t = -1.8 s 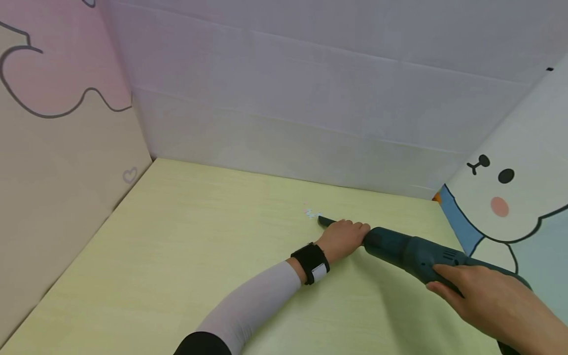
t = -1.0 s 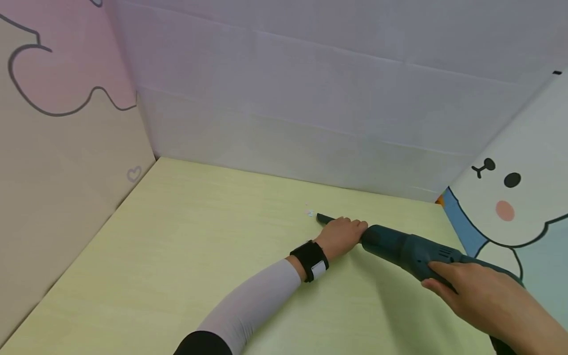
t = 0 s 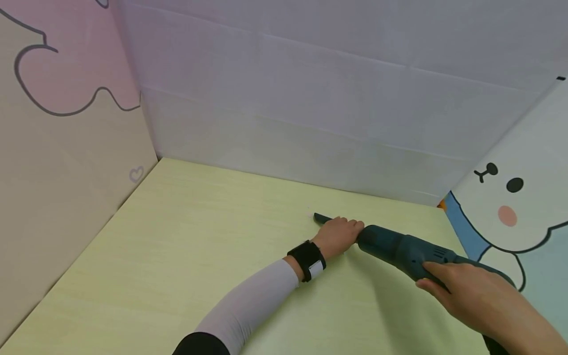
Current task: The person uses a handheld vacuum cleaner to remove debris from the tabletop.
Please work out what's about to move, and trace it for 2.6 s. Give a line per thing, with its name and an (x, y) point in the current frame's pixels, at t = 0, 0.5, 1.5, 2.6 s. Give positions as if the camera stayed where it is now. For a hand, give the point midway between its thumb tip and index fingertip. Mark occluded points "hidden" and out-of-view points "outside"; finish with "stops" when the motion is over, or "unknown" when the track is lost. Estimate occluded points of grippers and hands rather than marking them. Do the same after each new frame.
dark teal handheld vacuum cleaner: (411, 253) (406, 252) (411, 248) (428, 255)
left hand: (354, 234) (351, 232) (357, 227) (369, 236)
right hand: (417, 278) (411, 276) (413, 268) (436, 276)

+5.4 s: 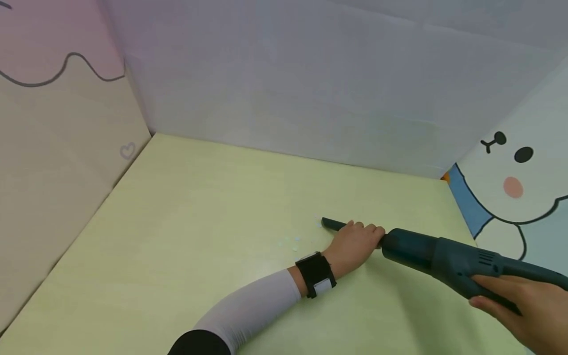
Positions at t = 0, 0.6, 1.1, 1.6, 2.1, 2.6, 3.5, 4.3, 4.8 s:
dark teal handheld vacuum cleaner: (448, 260) (446, 263) (444, 272) (437, 274) (430, 272) (419, 270) (415, 272) (488, 292) hidden
left hand: (377, 239) (373, 245) (369, 253) (362, 258) (356, 257) (346, 257) (344, 260) (401, 262) unknown
right hand: (470, 291) (470, 294) (471, 304) (462, 306) (456, 305) (443, 304) (442, 307) unknown

